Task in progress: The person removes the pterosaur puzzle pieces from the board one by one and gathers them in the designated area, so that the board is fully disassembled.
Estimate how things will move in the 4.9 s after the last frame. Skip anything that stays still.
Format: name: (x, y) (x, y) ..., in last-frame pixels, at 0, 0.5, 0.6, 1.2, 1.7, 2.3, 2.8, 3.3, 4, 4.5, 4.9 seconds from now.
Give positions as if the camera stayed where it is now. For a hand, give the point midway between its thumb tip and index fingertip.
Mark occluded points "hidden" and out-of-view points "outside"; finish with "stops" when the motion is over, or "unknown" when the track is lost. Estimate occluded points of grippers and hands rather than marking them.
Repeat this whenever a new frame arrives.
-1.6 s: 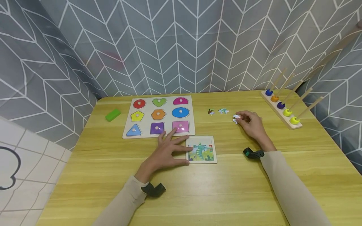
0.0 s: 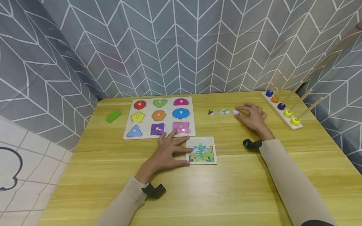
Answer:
right hand: (235, 112) (235, 112) (235, 112) (237, 109) (228, 116) (200, 140) (195, 147) stops

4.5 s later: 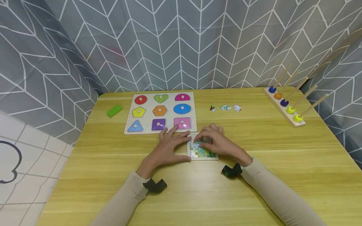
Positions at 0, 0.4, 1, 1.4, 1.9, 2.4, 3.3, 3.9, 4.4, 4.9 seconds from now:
light blue jigsaw piece: (195, 146) (195, 146) (194, 145) (194, 144) (210, 125) (214, 121) (214, 118) stops
right hand: (195, 145) (195, 145) (194, 146) (195, 144) (210, 124) (216, 118) stops

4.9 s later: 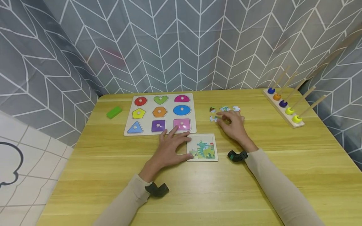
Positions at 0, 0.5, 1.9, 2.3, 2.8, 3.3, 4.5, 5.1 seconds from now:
teal pterosaur body jigsaw piece: (202, 148) (202, 148) (201, 147) (202, 146) (202, 145) (202, 145) (228, 124) (227, 124)
right hand: (216, 118) (205, 133) (200, 145) (201, 145) (201, 145) (201, 144) (228, 118) (226, 124)

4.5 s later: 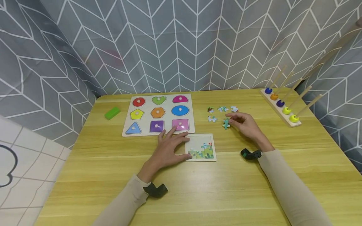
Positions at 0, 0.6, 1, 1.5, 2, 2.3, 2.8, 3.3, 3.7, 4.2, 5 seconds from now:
right hand: (226, 118) (225, 124) (224, 121) (224, 119) (224, 119) (224, 117) (216, 126) (205, 146) (204, 149) stops

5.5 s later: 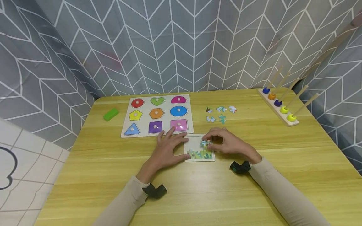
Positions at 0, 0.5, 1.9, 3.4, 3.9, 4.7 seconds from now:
blue jigsaw piece with red spot: (205, 144) (225, 124) (233, 119) stops
right hand: (204, 144) (223, 125) (236, 118) (208, 131) (192, 150) (191, 152)

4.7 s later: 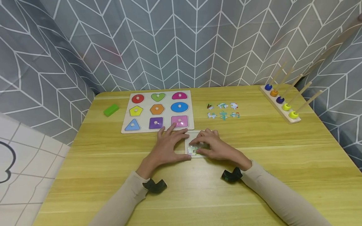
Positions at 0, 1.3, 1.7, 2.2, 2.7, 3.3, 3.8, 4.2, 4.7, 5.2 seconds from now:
green corner jigsaw piece: (193, 150) (198, 143) (211, 127) (214, 126) stops
right hand: (192, 149) (198, 137) (211, 124) (215, 121) (213, 127) (213, 127) (212, 126) (202, 138) (200, 152) (201, 153)

